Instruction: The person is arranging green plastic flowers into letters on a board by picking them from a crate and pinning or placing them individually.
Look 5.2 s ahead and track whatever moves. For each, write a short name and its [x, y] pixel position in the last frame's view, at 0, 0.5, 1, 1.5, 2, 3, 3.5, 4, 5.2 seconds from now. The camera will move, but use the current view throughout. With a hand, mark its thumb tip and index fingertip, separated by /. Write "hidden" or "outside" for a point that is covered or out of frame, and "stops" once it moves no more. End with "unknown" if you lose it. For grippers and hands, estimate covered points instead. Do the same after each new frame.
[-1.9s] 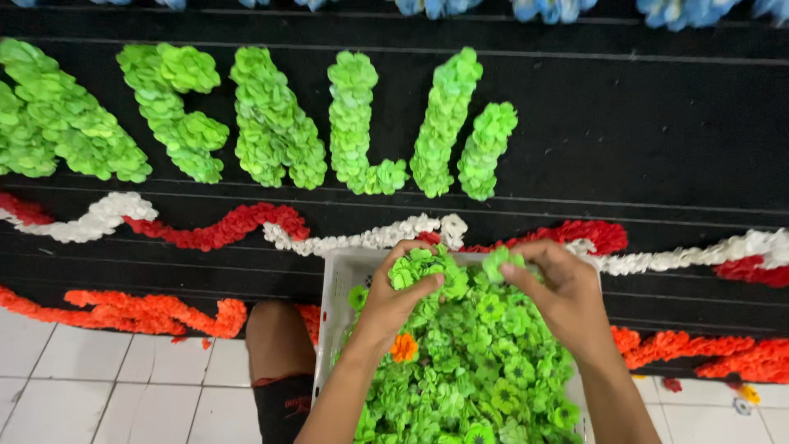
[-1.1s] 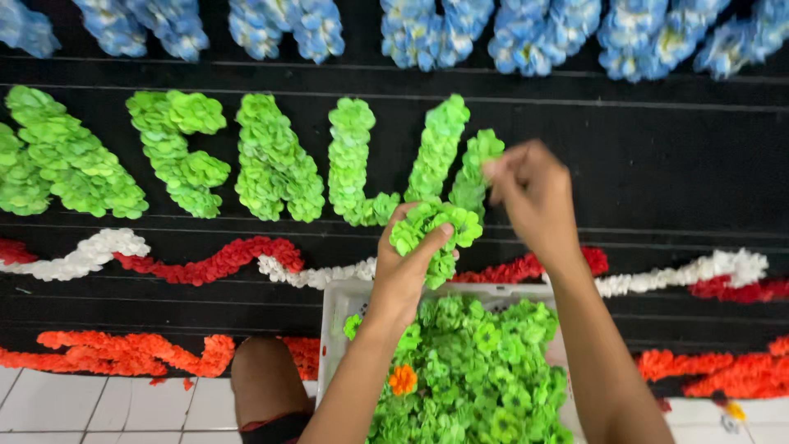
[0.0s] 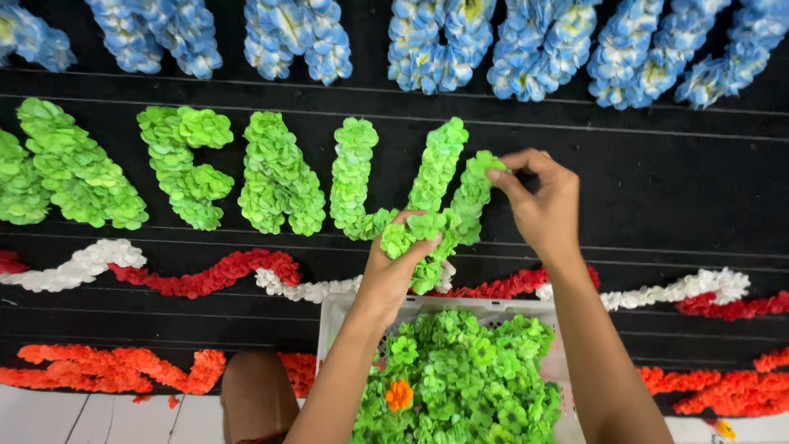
white plastic crate of green flowers: [449, 405] [449, 405] [449, 405] [449, 405] [449, 405] [449, 385] [467, 435] [549, 422] [545, 415]
bunch of green plastic flowers: [417, 241] [427, 244] [426, 273] [429, 358] [394, 344] hidden hidden hidden hidden
green plastic flower: hidden hidden [475, 287] [509, 217] [493, 162] [503, 136] stops
left hand: [436, 238]/[426, 221] [438, 253]/[439, 222] [449, 278]/[448, 260] [441, 378]/[442, 334] [410, 342]/[394, 339] [318, 357]/[298, 331] [312, 435]/[315, 404] outside/[393, 402] [498, 442]/[495, 425]
right hand: [489, 173]/[494, 169] [484, 197]/[491, 208] [482, 289]/[497, 295] [508, 224]/[517, 212] [503, 173]/[507, 168] [507, 202]/[503, 237] [522, 360]/[520, 368] [539, 341]/[538, 336] [554, 416]/[540, 396]

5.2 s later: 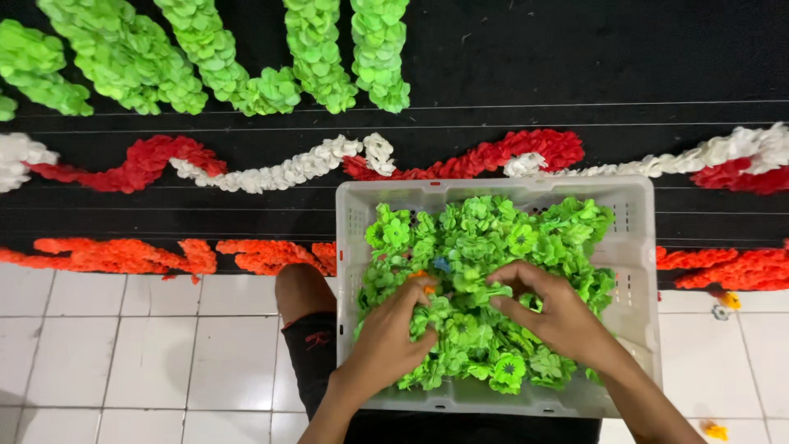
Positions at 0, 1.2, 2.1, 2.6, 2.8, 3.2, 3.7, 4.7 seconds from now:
bunch of green plastic flowers: hidden [422, 302] [415, 245] [396, 222] [399, 218] [404, 199] [404, 171] [415, 202]
green plastic flower: hidden [474, 274] [453, 155] [449, 93] [444, 82] [442, 89] stops
green plastic flower: hidden hidden hidden hidden hidden hidden [437, 143] [490, 77]
left hand: [430, 328]/[425, 314] [447, 304]/[446, 291] [434, 242]/[431, 222] [407, 217]/[401, 205] [407, 212]/[405, 201] [428, 203]/[416, 184] [424, 192]/[409, 152] [416, 222]/[417, 216]
right hand: [497, 303]/[487, 283] [482, 272]/[482, 268] [459, 161]/[466, 154] [455, 92]/[460, 84] [450, 82]/[466, 77] [433, 181]/[430, 170] [436, 145]/[438, 137] [497, 74]/[498, 76]

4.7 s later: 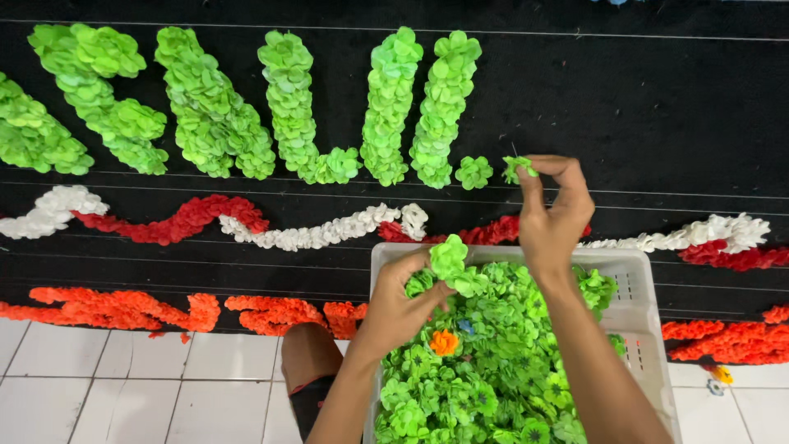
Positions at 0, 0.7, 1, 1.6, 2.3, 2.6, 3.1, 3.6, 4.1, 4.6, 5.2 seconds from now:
bunch of green plastic flowers: [451, 266] [443, 244] [452, 250] [446, 268] [465, 218] [466, 225] [446, 231] [450, 217] [454, 203] [458, 189] [447, 228]
green plastic flower: [518, 169] [475, 164] [471, 161] [473, 171] hidden hidden hidden hidden hidden hidden hidden
green plastic flower: hidden hidden hidden [471, 264] [477, 166] [476, 160] [477, 159] hidden hidden hidden hidden
green plastic flower: hidden hidden hidden hidden hidden hidden [487, 192] [480, 157] [484, 147] [484, 147] hidden
green plastic flower: hidden hidden hidden hidden hidden hidden hidden hidden hidden [496, 213] [482, 149]
left hand: [452, 285]/[452, 279] [449, 255]/[441, 262] [455, 267]/[446, 261] [460, 273]/[453, 263] [447, 233]/[476, 186] [454, 243]/[473, 180] [458, 228]/[460, 184] [457, 227]/[475, 179] [466, 235]/[460, 167] [478, 172]/[467, 159] [443, 213]/[452, 196]
right hand: [522, 167]/[524, 169] [474, 163]/[480, 164] [471, 162]/[481, 158] [484, 258]/[476, 250] [490, 174]/[483, 168] [481, 160]/[487, 154] [488, 196]/[493, 189] [490, 160]/[493, 155] [467, 237]/[469, 234] [502, 212]/[510, 192] [493, 159]/[494, 154]

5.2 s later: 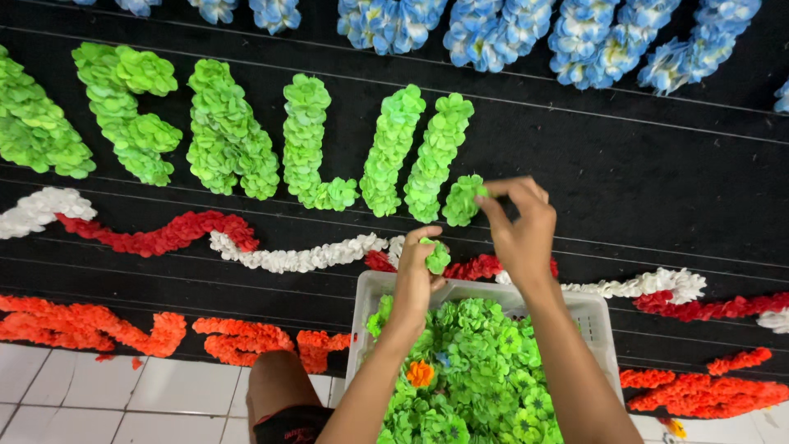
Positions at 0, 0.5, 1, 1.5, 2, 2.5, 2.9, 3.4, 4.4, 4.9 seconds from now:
bunch of green plastic flowers: [435, 257] [437, 248] [419, 254] [409, 269] [411, 280] hidden hidden hidden hidden hidden
green plastic flower: hidden hidden [446, 251] [481, 214] [478, 178] [476, 172] hidden hidden hidden hidden
green plastic flower: hidden hidden hidden hidden hidden [462, 229] [479, 172] [486, 164] stops
left hand: [433, 243]/[441, 229] [444, 257]/[429, 237] [432, 250]/[427, 251] [419, 287]/[417, 260] [409, 273]/[425, 260] [441, 232]/[447, 212] [473, 236]/[476, 196] [434, 307]/[439, 293] outside/[422, 406] outside/[402, 395]
right hand: [480, 199]/[481, 194] [474, 204]/[478, 203] [440, 264]/[446, 250] [474, 218]/[476, 210] [480, 180]/[483, 176] [467, 232]/[472, 227] [480, 173]/[482, 168] [504, 180]/[507, 199] outside/[461, 439] outside

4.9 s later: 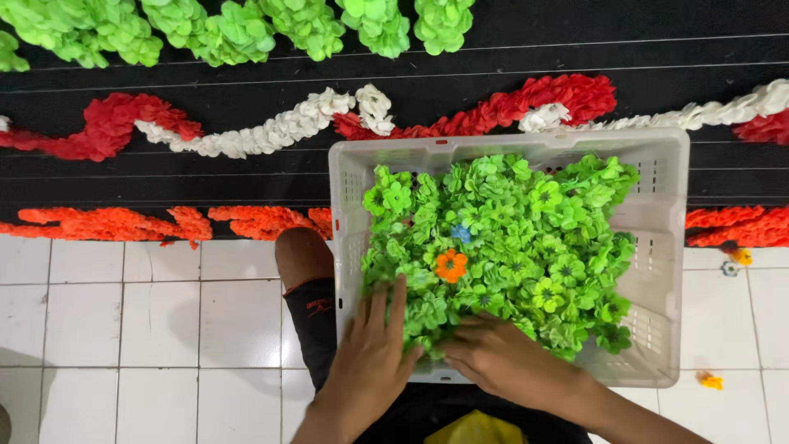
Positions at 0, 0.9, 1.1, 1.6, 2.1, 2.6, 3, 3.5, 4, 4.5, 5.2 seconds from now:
bunch of green plastic flowers: [428, 318] [425, 297] [414, 248] [406, 155] [392, 118] [374, 113] [371, 126] [336, 108] [388, 100] [395, 89] [393, 55]
green plastic flower: hidden hidden [457, 248] outside outside outside outside hidden hidden hidden hidden
green plastic flower: hidden hidden hidden hidden hidden [452, 49] [458, 84] outside outside outside hidden
left hand: [423, 345]/[404, 275] [439, 304]/[437, 270] [431, 250]/[424, 229] [421, 150]/[413, 114] [413, 117]/[398, 82] [403, 110]/[389, 40] [407, 96]/[403, 79] [336, 71]/[328, 63] [385, 63]/[386, 54] [364, 37]/[388, 48] [371, 2]/[389, 21]
right hand: [441, 361]/[439, 356] [469, 302]/[462, 288] [472, 253]/[464, 236] outside [441, 7]/[456, 7] [465, 50]/[460, 33] [474, 83]/[476, 69] outside outside outside [416, 9]/outside

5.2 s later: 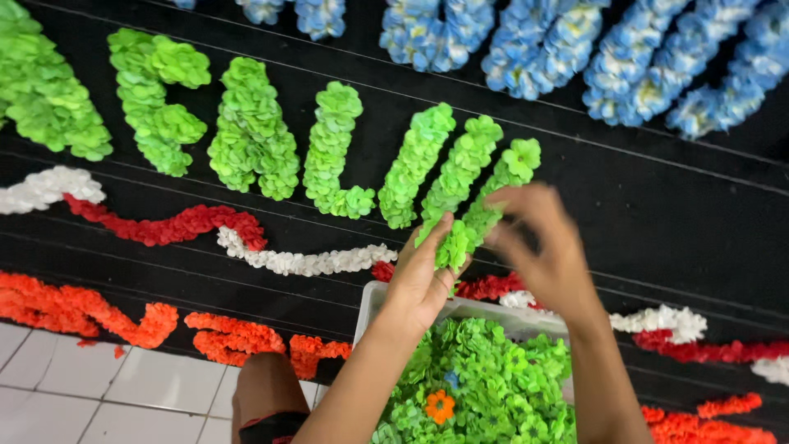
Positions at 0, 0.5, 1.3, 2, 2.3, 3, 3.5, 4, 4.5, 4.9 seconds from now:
bunch of green plastic flowers: [449, 243] [432, 252] [433, 286] [417, 292] [419, 305] [432, 311] [433, 310] [506, 288] [484, 227] [492, 146]
green plastic flower: hidden [504, 294] [508, 257] [511, 223] [519, 156] [529, 144] stops
green plastic flower: hidden hidden hidden hidden hidden hidden hidden [521, 273] [546, 266] [537, 272]
left hand: [447, 216]/[443, 223] [416, 224]/[429, 230] [437, 291]/[437, 246] [430, 300]/[425, 274] [428, 293]/[427, 286] [437, 291]/[436, 298] [433, 297]/[440, 298] [517, 307]/[510, 275] [501, 224]/[490, 212] [520, 151]/[506, 142]
right hand: [482, 230]/[487, 207] [518, 292]/[509, 270] [474, 309]/[466, 301] [517, 223]/[514, 221] [527, 159]/[529, 154] [543, 144]/[532, 192] [449, 308]/[446, 308] [522, 278]/[524, 263] [569, 274]/[559, 270] [537, 280]/[543, 267]

